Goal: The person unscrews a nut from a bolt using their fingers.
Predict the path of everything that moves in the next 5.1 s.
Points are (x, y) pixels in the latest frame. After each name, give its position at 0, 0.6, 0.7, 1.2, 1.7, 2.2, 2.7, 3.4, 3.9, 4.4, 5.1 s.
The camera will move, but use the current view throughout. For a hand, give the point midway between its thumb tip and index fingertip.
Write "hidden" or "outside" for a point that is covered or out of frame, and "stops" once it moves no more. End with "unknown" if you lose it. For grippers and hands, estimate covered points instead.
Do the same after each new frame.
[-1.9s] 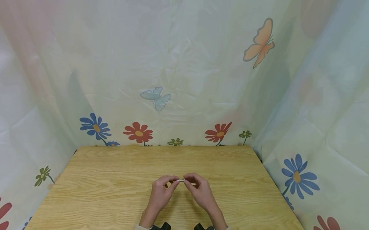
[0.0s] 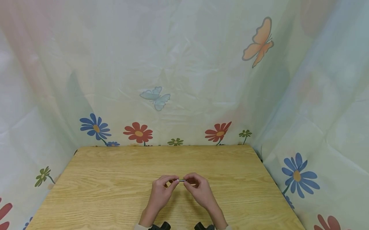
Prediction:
small silver metal bolt: (181, 181) (181, 180) (181, 180) (181, 180) (183, 179) (182, 178) (182, 177) (181, 176) (180, 176) (174, 171) (171, 167)
small metal nut: (185, 181) (186, 180) (186, 180) (185, 180) (185, 179) (186, 178) (187, 177) (186, 176) (185, 176) (184, 172) (179, 167)
left hand: (188, 180) (187, 180) (187, 180) (188, 180) (189, 179) (188, 177) (189, 176) (188, 176) (187, 177) (181, 172) (177, 167)
right hand: (191, 181) (192, 179) (192, 178) (192, 180) (192, 178) (192, 178) (193, 176) (192, 178) (191, 176) (190, 173) (187, 168)

